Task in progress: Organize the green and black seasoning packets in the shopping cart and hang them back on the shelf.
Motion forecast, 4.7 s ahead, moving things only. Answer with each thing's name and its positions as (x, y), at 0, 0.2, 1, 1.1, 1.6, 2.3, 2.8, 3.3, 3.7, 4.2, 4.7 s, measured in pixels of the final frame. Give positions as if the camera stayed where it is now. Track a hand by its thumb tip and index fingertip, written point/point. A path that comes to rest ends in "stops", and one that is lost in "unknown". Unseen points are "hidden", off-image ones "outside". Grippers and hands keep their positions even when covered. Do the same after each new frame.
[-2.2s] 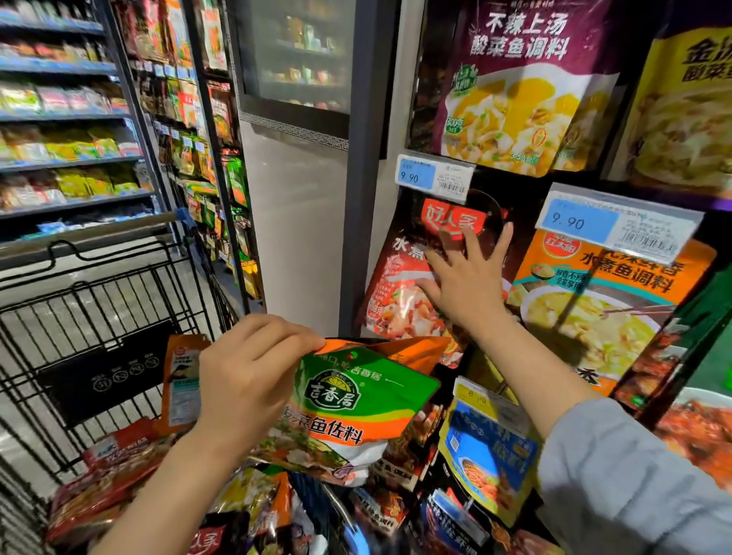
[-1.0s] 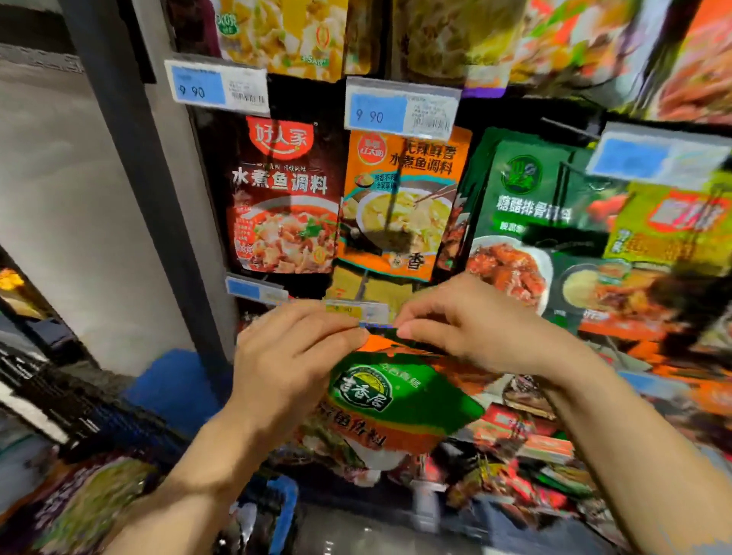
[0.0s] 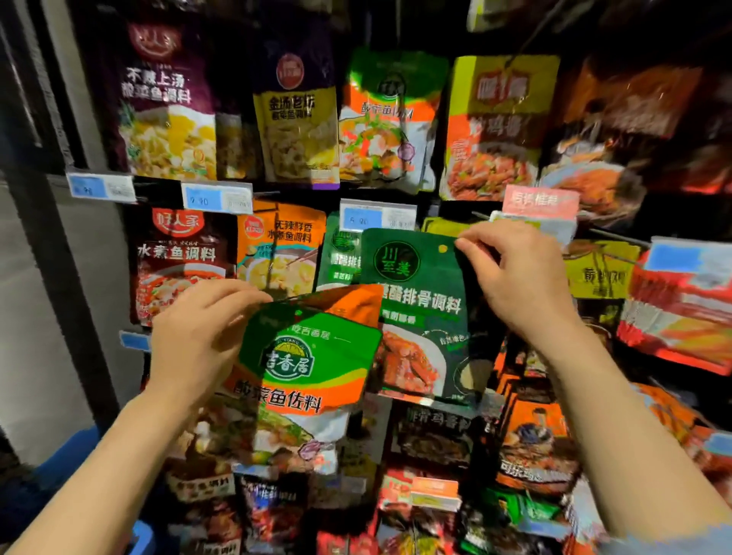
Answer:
green, orange and white pickled fish seasoning packet: (292, 391) (252, 386) (254, 422) (255, 419) (220, 365) (249, 379) (248, 404) (220, 409) (236, 401) (321, 392) (300, 365)
dark green spare rib seasoning packet: (421, 318) (393, 310) (373, 370) (373, 365) (343, 285) (335, 279) (357, 286) (364, 274) (369, 267) stops
orange and black chicken sauce packet: (355, 309) (320, 303) (318, 350) (321, 352) (286, 313) (313, 320) (312, 334) (290, 341) (303, 328) (422, 374) (511, 365)
left hand: (244, 307)/(261, 296) (205, 310)/(226, 296) (215, 358)/(239, 340) (216, 366)/(242, 344) (199, 300)/(214, 293) (230, 315)/(242, 307) (218, 339)/(231, 331) (188, 344)/(205, 332) (214, 331)/(228, 316) (282, 306)/(293, 284) (267, 292)/(283, 281)
right hand: (458, 238)/(456, 239) (435, 236)/(432, 236) (406, 306)/(403, 307) (404, 300)/(401, 302) (387, 242)/(386, 239) (380, 236)/(385, 232) (369, 299)/(381, 265) (337, 312)/(340, 266) (335, 282)/(327, 272) (440, 278)/(437, 278) (578, 264)/(574, 263)

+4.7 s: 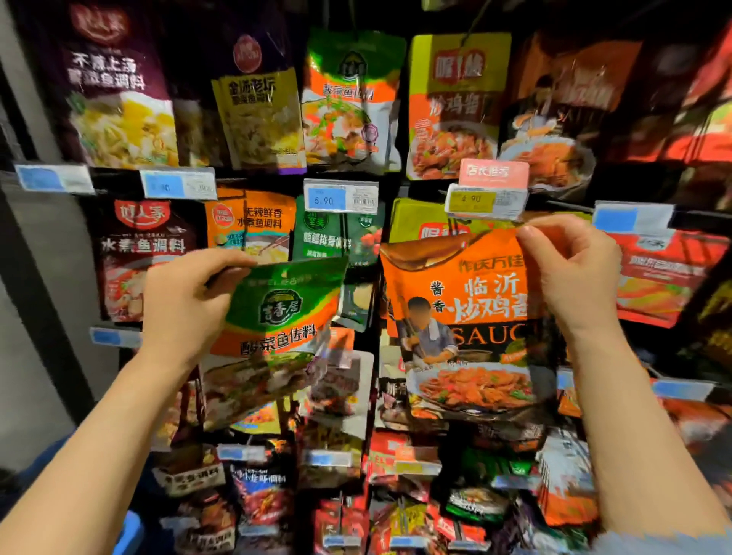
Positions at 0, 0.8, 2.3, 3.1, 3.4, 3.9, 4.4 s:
green, orange and white pickled fish seasoning packet: (272, 340) (333, 326) (646, 139) (641, 153) (667, 151) (604, 129) (365, 107)
orange and black chicken sauce packet: (471, 326) (489, 343) (593, 125) (607, 123) (568, 124) (578, 125) (578, 125)
left hand: (234, 271)/(249, 260) (298, 258)/(316, 250) (579, 19)/(608, 4) (563, 42)/(601, 31) (564, 39)/(612, 29) (516, 1)/outside (302, 2)/outside
right hand: (524, 226)/(521, 226) (560, 245)/(557, 248) outside (626, 111)/(611, 54) (567, 154)/(571, 104) (611, 48)/(633, 9) outside

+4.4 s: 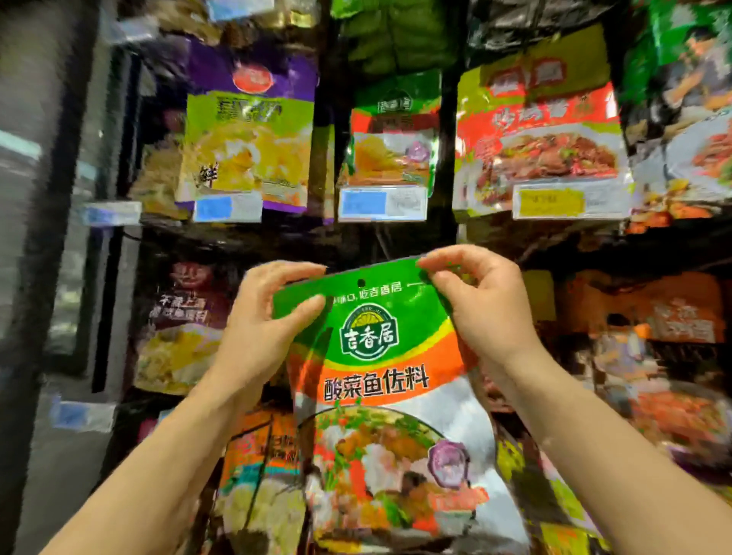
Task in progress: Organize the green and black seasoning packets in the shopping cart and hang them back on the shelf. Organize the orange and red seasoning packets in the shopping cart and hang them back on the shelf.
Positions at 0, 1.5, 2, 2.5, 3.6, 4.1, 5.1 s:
green, orange and white pickled fish seasoning packet: (387, 400) (374, 326) (388, 325) (366, 331) hidden hidden hidden
left hand: (327, 296)/(324, 265) (364, 362)/(367, 302) (363, 396)/(366, 338) (269, 379)/(275, 367) unknown
right hand: (431, 272)/(421, 268) (357, 342)/(373, 305) (380, 378)/(375, 328) (275, 384)/(266, 356) unknown

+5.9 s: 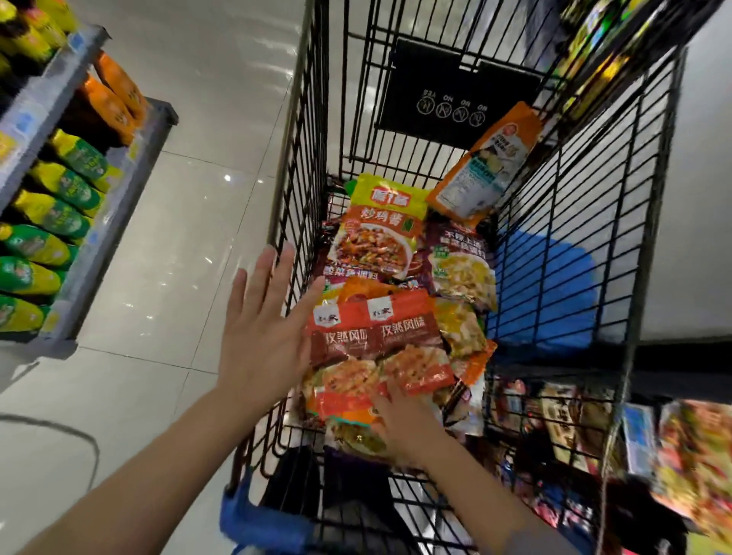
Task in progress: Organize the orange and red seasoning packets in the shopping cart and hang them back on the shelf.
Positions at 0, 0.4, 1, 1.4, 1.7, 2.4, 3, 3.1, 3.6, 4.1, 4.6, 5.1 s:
pair of red cumin seasoning packets: (375, 349) (374, 352) (376, 366) (364, 362) (361, 361) (361, 361) (361, 361) (361, 361) (354, 363) (349, 371) (351, 357) (355, 365)
orange boiled fish seasoning packet: (486, 166) (486, 166) (486, 166) (486, 166) (494, 155) (502, 185) (446, 364) (445, 367) (449, 365) (449, 365) (449, 365) (445, 371)
orange boiled fish seasoning packet: (360, 412) (380, 366) stops
left hand: (311, 322)/(316, 279) (327, 313)/(316, 282) (308, 320)/(312, 288) (309, 320)/(314, 280) (323, 306)/(313, 277) (316, 308)/(315, 275) (327, 321)/(319, 294) (317, 329)/(318, 295) (325, 313)/(315, 290) (335, 362)/(337, 324) (330, 342)/(330, 345) (328, 343)/(322, 347)
right hand: (378, 421)/(372, 387) (404, 323)/(400, 281) (412, 339)/(409, 340) (382, 303)/(386, 279) (438, 187)/(440, 162) (500, 203)/(495, 201) (488, 388)/(483, 369) (452, 388)/(451, 362) (369, 335)/(364, 299) (359, 343)/(357, 348) (380, 345)/(371, 337) (468, 315)/(467, 293)

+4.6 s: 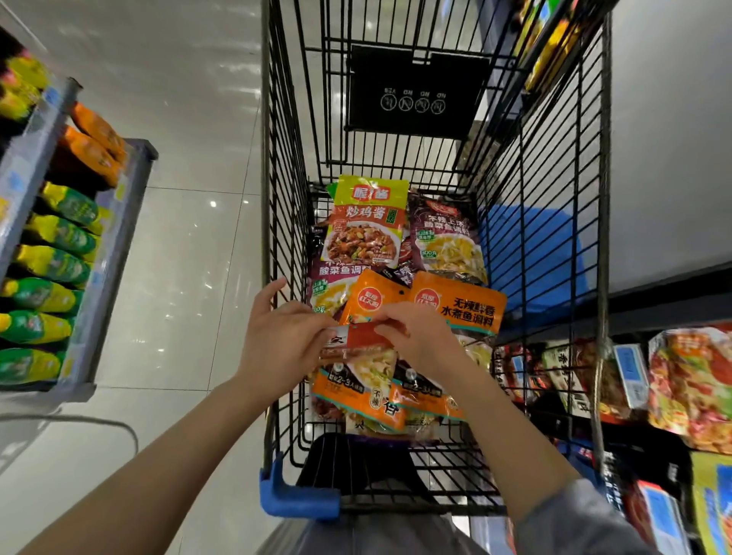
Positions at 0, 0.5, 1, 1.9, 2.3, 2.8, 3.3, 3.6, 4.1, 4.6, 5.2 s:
pair of red cumin seasoning packets: (355, 341) (359, 348) (356, 343) (352, 338) (369, 349) (421, 378) (401, 473) outside outside hidden hidden
orange boiled fish seasoning packet: (450, 343) (446, 345) (421, 357) (426, 369) (441, 382) (467, 341) outside outside hidden hidden hidden
orange boiled fish seasoning packet: (366, 355) (366, 355) (366, 355) (366, 355) (375, 346) (446, 324) hidden hidden hidden hidden hidden
left hand: (332, 326)/(332, 331) (330, 330)/(326, 335) (325, 320)/(321, 325) (303, 327)/(317, 325) (327, 332)/(338, 328) (399, 344)/(405, 341) (474, 371)/(487, 370) outside/(575, 543) unknown
right hand: (378, 325)/(369, 319) (458, 289)/(454, 269) (404, 300)/(398, 300) (410, 302)/(405, 299) (433, 317)/(445, 319) (468, 315)/(517, 343) outside outside unknown

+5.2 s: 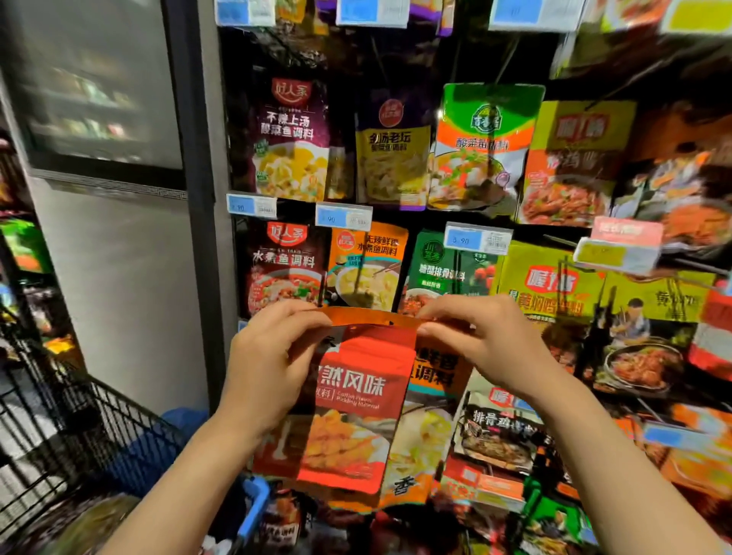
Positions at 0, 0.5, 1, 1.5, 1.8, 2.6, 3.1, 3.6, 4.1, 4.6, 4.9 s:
pair of red cumin seasoning packets: (343, 406) (370, 422) (430, 391) (381, 372) (326, 355) (326, 310) (331, 314) (337, 307) (325, 291) (302, 305) (306, 311)
orange boiled fish seasoning packet: (412, 406) (455, 424) (589, 400) (503, 366) (404, 327) (359, 282) (366, 290) (369, 287) (365, 276) stops
left hand: (315, 333)/(325, 321) (349, 355)/(354, 347) (408, 342)/(413, 335) (346, 331)/(355, 320) (303, 301)/(313, 294) (323, 259)/(324, 262) (335, 264)/(336, 266) (318, 258)/(323, 255) (299, 259)/(303, 254) (276, 271)/(280, 267) (291, 282)/(293, 279)
right hand: (421, 324)/(414, 320) (468, 335)/(461, 334) (618, 316)/(613, 314) (507, 284)/(502, 284) (409, 255)/(406, 257) (360, 222)/(352, 218) (366, 233)/(366, 231) (376, 228)/(379, 222) (343, 285)/(340, 271) (336, 307)/(335, 282) (329, 295)/(332, 273)

